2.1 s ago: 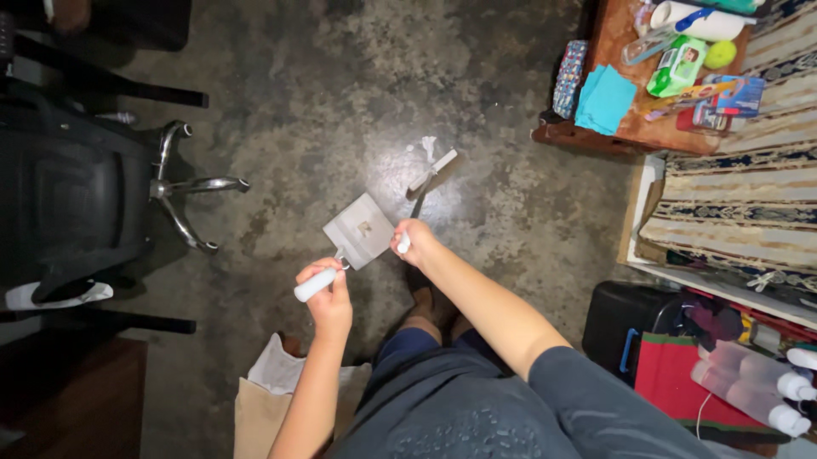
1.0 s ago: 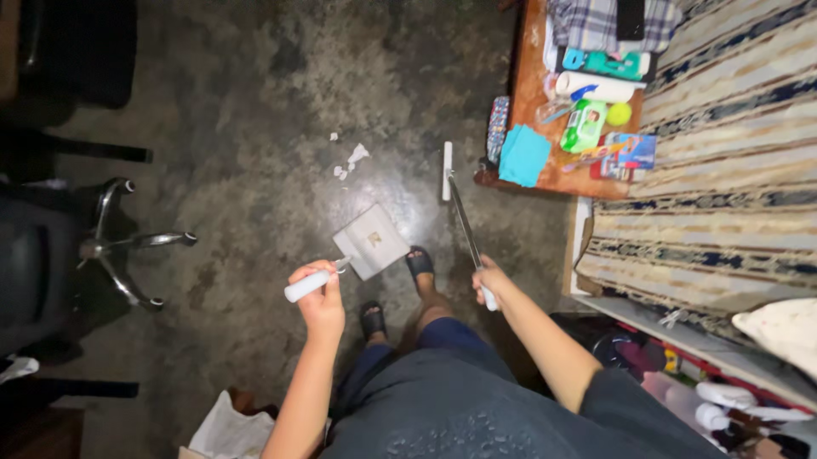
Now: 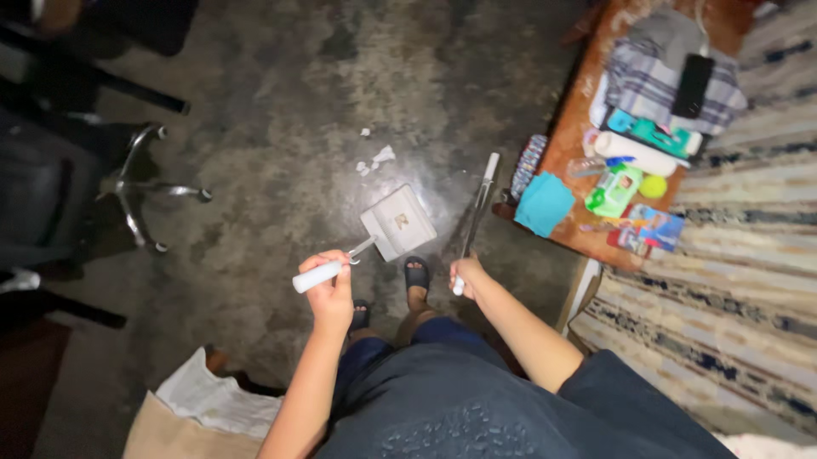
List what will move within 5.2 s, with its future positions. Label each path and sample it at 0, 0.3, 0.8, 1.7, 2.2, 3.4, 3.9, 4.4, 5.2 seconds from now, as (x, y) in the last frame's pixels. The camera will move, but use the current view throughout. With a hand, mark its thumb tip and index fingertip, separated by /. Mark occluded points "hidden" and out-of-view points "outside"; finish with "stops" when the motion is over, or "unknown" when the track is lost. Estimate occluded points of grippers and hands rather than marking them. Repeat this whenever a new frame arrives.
broom with metal pole and white head: (475, 217) (417, 188) (387, 211) (348, 366) (377, 251) (280, 304) (196, 366) (177, 337) (143, 319)
long-handled white dustpan: (396, 224) (359, 256) (292, 366) (355, 438) (357, 393) outside outside (120, 448) (30, 450)
left hand: (347, 266)/(326, 261) (328, 297)/(305, 297) (280, 396)/(261, 409) outside (349, 433)/(333, 451) outside outside outside outside
right hand: (451, 274)/(463, 246) (416, 237)/(427, 211) (429, 270)/(431, 244) (402, 360)/(391, 347) (426, 263)/(416, 243) (322, 326)/(320, 301) (261, 369)/(256, 350) (221, 340)/(221, 324) (201, 325)/(199, 305)

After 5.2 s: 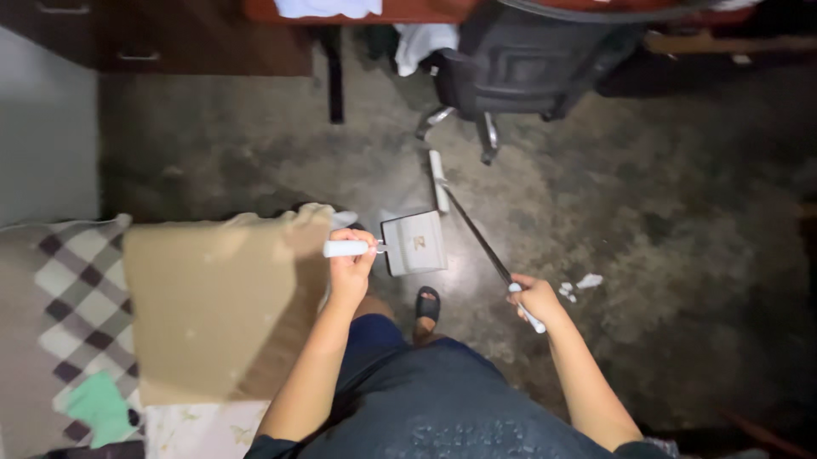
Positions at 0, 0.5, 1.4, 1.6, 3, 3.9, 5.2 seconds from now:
broom with metal pole and white head: (472, 227) (322, 110) (302, 58) (298, 67) (274, 35) (278, 64) (279, 47)
long-handled white dustpan: (411, 244) (275, 129) outside outside outside outside outside
left hand: (376, 250)/(355, 241) (249, 158)/(221, 152) (202, 28)/(178, 21) (193, 8)/outside outside outside outside
right hand: (511, 299)/(511, 278) (350, 177)/(358, 162) (310, 101)/(311, 88) (299, 101)/(302, 90) (270, 57)/(279, 56) (268, 132)/(281, 131) (272, 67)/(283, 66)

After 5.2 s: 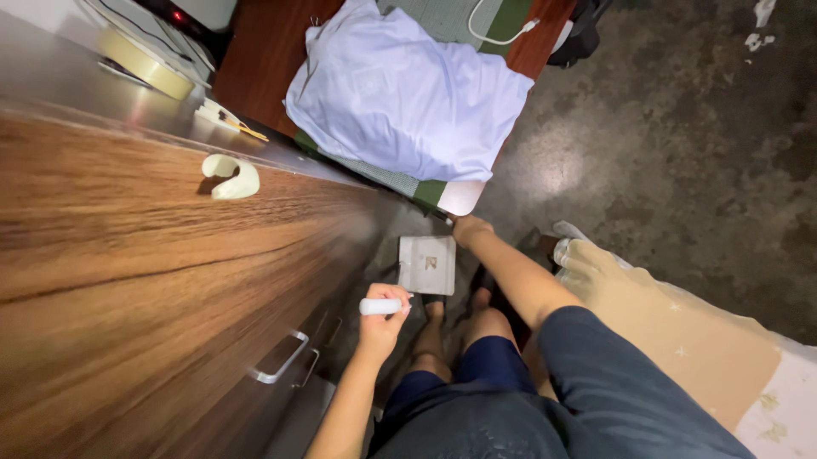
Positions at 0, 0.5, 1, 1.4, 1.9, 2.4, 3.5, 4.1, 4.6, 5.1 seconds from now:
broom with metal pole and white head: (434, 212) (470, 233) (516, 280) (447, 265) (504, 287) (579, 241) (615, 209) (639, 227) (689, 146) (630, 118)
long-handled white dustpan: (425, 265) (449, 274) (464, 311) (472, 330) (479, 311) (499, 290) (602, 222) (649, 201) (684, 155) (694, 110)
left hand: (409, 306)/(394, 302) (432, 314)/(419, 308) (438, 347)/(426, 340) (444, 361)/(434, 353) (460, 350)/(451, 341) (473, 326)/(464, 318) (579, 264)/(574, 255) (625, 240)/(622, 227) (635, 201)/(630, 188) (646, 145)/(643, 127)
right hand: (456, 228)/(449, 217) (546, 280)/(543, 270) (597, 363)/(597, 341) (491, 338)/(497, 327) (539, 361)/(538, 340) (578, 316)/(584, 291) (642, 271)/(635, 267) (681, 304)/(670, 291) (674, 206)/(676, 196) (657, 166)/(647, 165)

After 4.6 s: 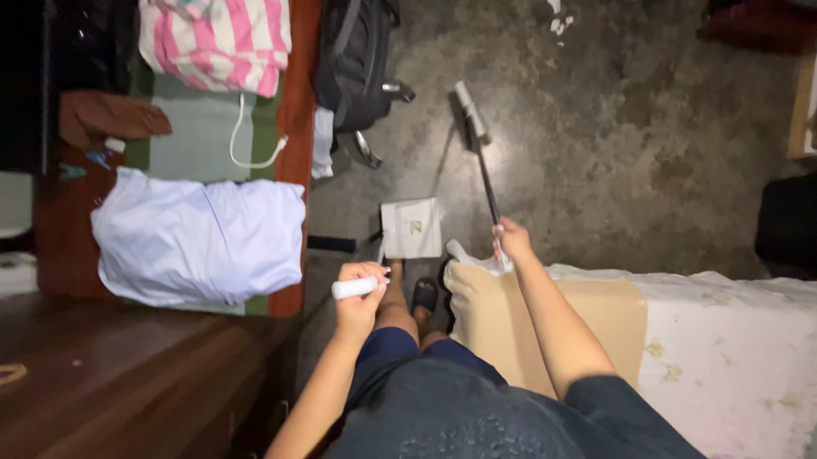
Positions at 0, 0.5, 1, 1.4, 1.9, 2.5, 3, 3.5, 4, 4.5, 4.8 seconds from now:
broom with metal pole and white head: (485, 172) (428, 165) (529, 129) (511, 208) (525, 59) (609, 139) (585, 16) outside outside outside outside
long-handled white dustpan: (410, 231) (415, 223) (424, 186) (425, 144) (436, 125) (505, 85) (500, 47) (509, 19) (506, 29) stops
black office chair: (354, 70) (354, 70) (354, 70) (354, 70) (354, 70) (354, 70) (354, 70) (354, 70) (354, 70) (354, 70) (351, 43)
left hand: (385, 282)/(368, 279) (379, 233)/(364, 224) (395, 170)/(379, 157) (427, 104)/(428, 86) (460, 43)/(461, 29) outside outside outside outside outside outside
right hand: (491, 227)/(495, 214) (461, 201)/(458, 199) (523, 188)/(527, 184) (485, 220)/(473, 219) (498, 86)/(491, 86) (559, 154)/(545, 157) (528, 57)/(529, 53) outside outside outside outside

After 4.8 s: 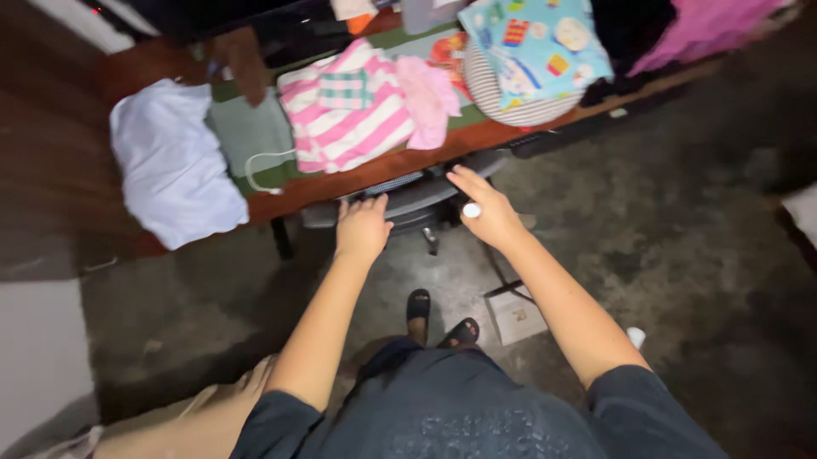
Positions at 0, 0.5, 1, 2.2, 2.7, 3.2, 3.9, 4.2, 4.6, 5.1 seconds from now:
broom with metal pole and white head: (474, 213) (439, 240) (436, 289) (319, 429) (403, 360) (406, 293) (386, 247) (443, 253) (506, 298) (402, 228)
black office chair: (408, 201) (409, 219) (389, 247) (286, 324) (273, 304) stops
left hand: (389, 224)/(383, 198) (374, 252)/(375, 250) (379, 321)/(378, 312) (240, 456)/(246, 437) (408, 403)/(402, 370) (441, 321)/(433, 304) (406, 276)/(400, 263) (448, 290)/(449, 282) (468, 294)/(470, 288) (422, 246)/(423, 248)
right hand: (468, 209)/(456, 178) (428, 240)/(417, 229) (430, 293)/(418, 286) (295, 440)/(272, 429) (417, 364)/(421, 353) (445, 342)/(437, 339) (418, 267)/(416, 262) (464, 298)/(464, 292) (509, 355)/(514, 350) (425, 286)/(426, 279)

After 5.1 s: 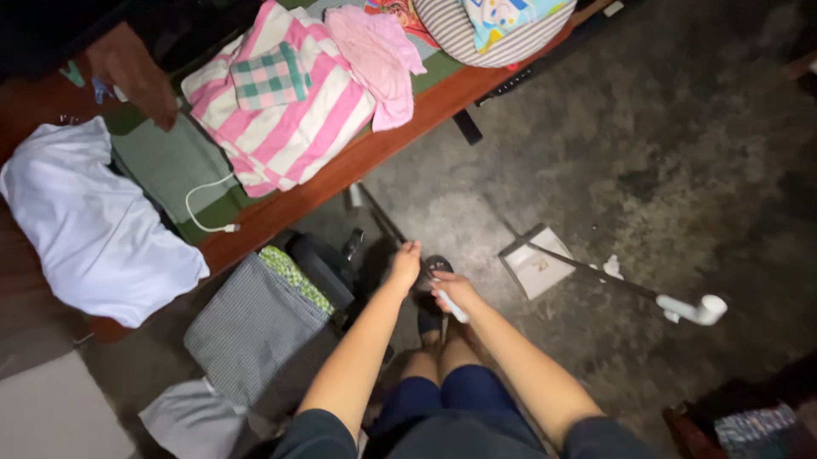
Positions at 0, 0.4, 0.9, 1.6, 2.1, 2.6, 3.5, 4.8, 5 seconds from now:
broom with metal pole and white head: (389, 226) (389, 197) (443, 189) (498, 322) (532, 283) (605, 312) (800, 378) (618, 398) (646, 406)
left hand: (418, 241)/(419, 241) (384, 194)/(387, 187) (417, 216)/(418, 219) (497, 296)/(490, 280) (601, 319)/(607, 281) (601, 328)/(610, 326) (538, 340)/(556, 310) (590, 328)/(592, 287) (629, 298)/(631, 257)
right hand: (434, 284)/(432, 274) (374, 178)/(375, 183) (462, 233)/(461, 228) (507, 398)/(511, 380) (538, 357)/(541, 344) (667, 370)/(641, 353) (682, 314)/(666, 334) (624, 413)/(616, 396) (646, 419)/(645, 424)

